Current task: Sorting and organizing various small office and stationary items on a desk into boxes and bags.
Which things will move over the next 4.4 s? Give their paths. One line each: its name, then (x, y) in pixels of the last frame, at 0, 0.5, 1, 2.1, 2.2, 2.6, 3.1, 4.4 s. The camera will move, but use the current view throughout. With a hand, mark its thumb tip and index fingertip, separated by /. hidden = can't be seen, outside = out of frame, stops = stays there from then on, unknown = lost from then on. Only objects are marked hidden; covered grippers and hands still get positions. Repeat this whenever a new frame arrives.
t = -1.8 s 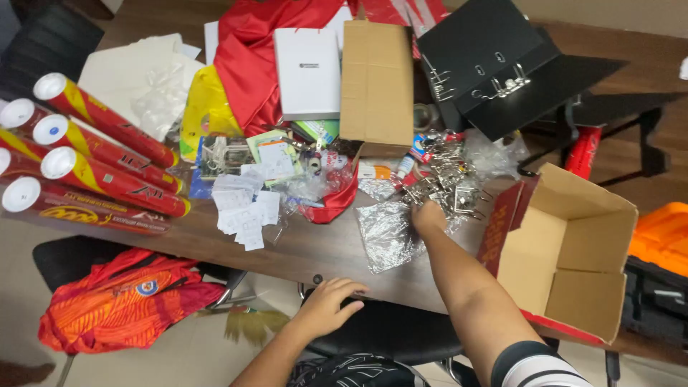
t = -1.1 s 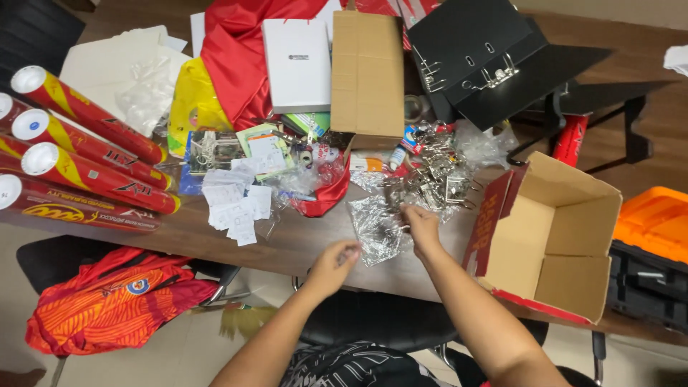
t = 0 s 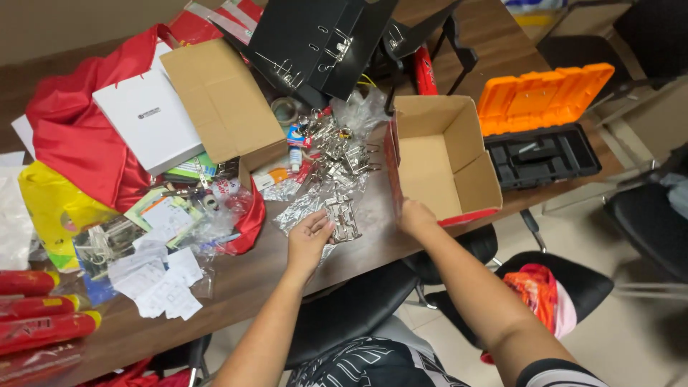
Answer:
open red cardboard shoebox: (443, 159) (418, 187) (418, 181) stops
metal lever arch binder mechanism: (342, 218) (356, 200) (385, 192) (385, 171) (383, 171) (379, 170) hidden (384, 159)
metal lever arch binder mechanism: hidden hidden hidden hidden hidden hidden (333, 152) (344, 182)
left hand: (331, 224)/(328, 210) (349, 204)/(343, 192) (376, 192)/(371, 181) (378, 218)/(373, 202) (375, 220)/(372, 207) (359, 240)/(359, 229) (339, 250)/(338, 239) (356, 198)/(334, 178)
right hand: (401, 209)/(406, 207) (375, 244)/(374, 244) (403, 198)/(409, 157) (396, 163)/(396, 168) (393, 162)/(393, 168) (387, 161)/(391, 165) (347, 147)/(342, 142) (369, 174)/(371, 173)

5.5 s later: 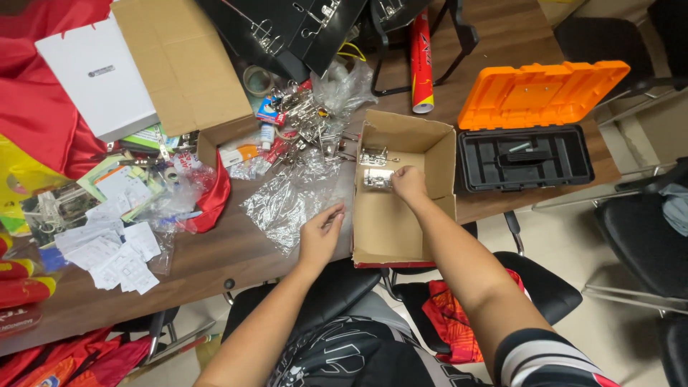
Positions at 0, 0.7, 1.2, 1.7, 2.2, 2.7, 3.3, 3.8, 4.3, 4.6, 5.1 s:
metal lever arch binder mechanism: hidden hidden hidden (272, 159) (257, 167) (356, 175) (378, 179) (364, 188) (366, 194) (372, 201) (372, 199)
left hand: (341, 217)/(341, 205) (322, 231)/(325, 219) (317, 237)/(320, 226) (267, 259)/(269, 247) (254, 241)/(256, 230) (355, 207)/(339, 176) (362, 205)/(360, 190) (344, 197)/(339, 179) (356, 209)/(352, 190) (355, 224)/(352, 196) (342, 243)/(342, 224)
right hand: (393, 174)/(396, 180) (383, 164)/(385, 174) (383, 150)/(385, 148) (274, 170)/(274, 164) (278, 153)/(282, 149) (386, 184)/(381, 180) (400, 201)/(397, 193) (379, 201)/(379, 191) (389, 201)/(388, 193) (397, 199)/(397, 195) (387, 196)/(392, 197)

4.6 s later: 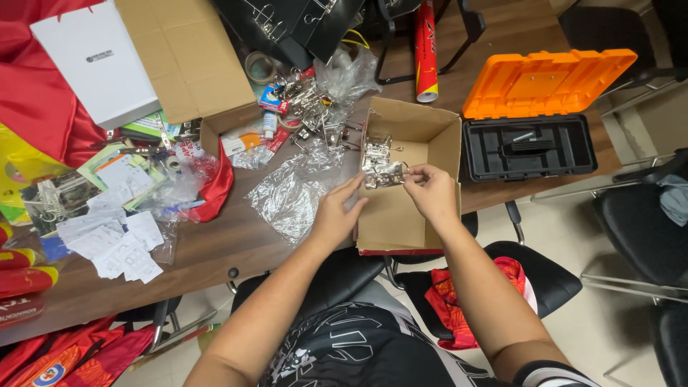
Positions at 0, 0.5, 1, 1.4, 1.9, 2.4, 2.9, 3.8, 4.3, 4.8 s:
metal lever arch binder mechanism: hidden hidden hidden hidden (297, 136) (306, 141) (293, 149) (349, 194) (375, 178) (389, 187)
left hand: (365, 200)/(362, 172) (351, 220)/(351, 202) (333, 229)/(335, 214) (325, 232)/(328, 218) (287, 245)/(288, 231) (269, 260)/(269, 248) (285, 219)/(286, 206) (334, 192)/(329, 174) (359, 192)/(353, 173) (366, 200)/(368, 183)
right hand: (406, 178)/(406, 174) (394, 178)/(398, 179) (388, 174)/(390, 176) (395, 156)/(400, 150) (305, 155)/(302, 146) (310, 140)/(314, 142) (313, 144)/(310, 144) (370, 191)/(370, 181) (391, 191)/(397, 169) (408, 183)/(408, 178)

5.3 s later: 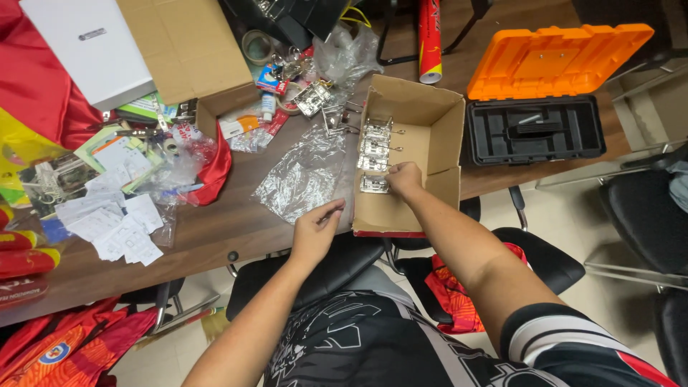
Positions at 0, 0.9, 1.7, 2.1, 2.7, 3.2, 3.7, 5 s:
metal lever arch binder mechanism: (313, 99) (313, 99) (312, 101) (297, 106) (316, 158) (359, 172) (378, 169) (368, 188)
left hand: (338, 213)/(342, 200) (304, 220)/(308, 208) (255, 242)/(255, 230) (255, 239)/(256, 227) (311, 197)/(303, 175) (348, 190)/(348, 181) (368, 189)/(369, 181) (325, 208)/(327, 197)
right hand: (387, 176)/(390, 173) (380, 132)/(384, 129) (306, 123)/(317, 120) (301, 108)/(307, 107) (315, 178)/(312, 177) (375, 194)/(374, 185) (399, 184)/(399, 178) (379, 185)/(381, 186)

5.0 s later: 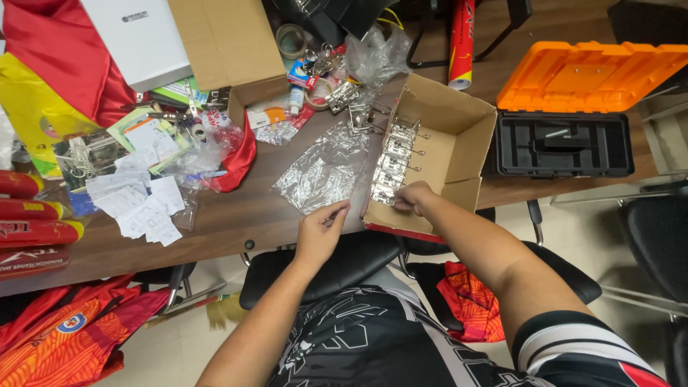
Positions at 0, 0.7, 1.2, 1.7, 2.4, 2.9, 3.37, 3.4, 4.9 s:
metal lever arch binder mechanism: (343, 98) (343, 98) (336, 106) (329, 111) (322, 130) (288, 167) (349, 181) (350, 179) (389, 210)
left hand: (344, 211)/(347, 200) (310, 223)/(313, 213) (286, 224)/(288, 214) (291, 216)/(294, 206) (307, 214)/(311, 203) (304, 204)/(293, 180) (325, 195)/(326, 183) (327, 195)/(328, 183) (357, 212)/(358, 202)
right hand: (394, 190)/(396, 192) (388, 133)/(391, 125) (328, 115)/(332, 112) (337, 106)/(338, 108) (332, 122)/(330, 122) (309, 184)/(306, 178) (334, 227)/(323, 190) (337, 229)/(325, 193) (405, 203)/(407, 208)

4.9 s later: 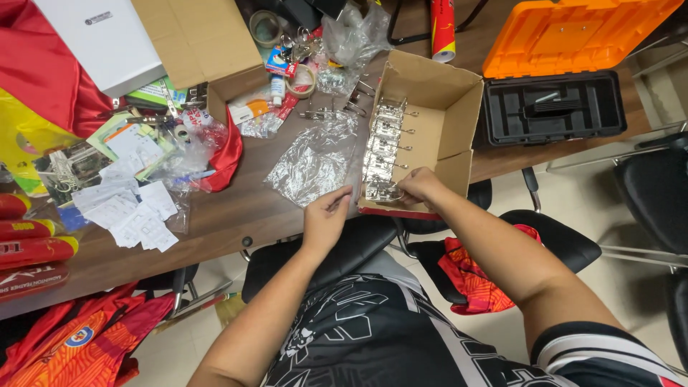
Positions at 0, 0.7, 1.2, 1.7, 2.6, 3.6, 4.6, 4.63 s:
left hand: (347, 198)/(348, 187) (360, 225)/(369, 216) (358, 230)/(369, 222) stops
right hand: (398, 185)/(400, 190) (391, 190)/(391, 194) (383, 193)/(383, 196) (381, 192)/(382, 195) (378, 195)/(384, 198) (382, 180)/(388, 182) (364, 195)/(369, 175) (364, 200)/(368, 181)

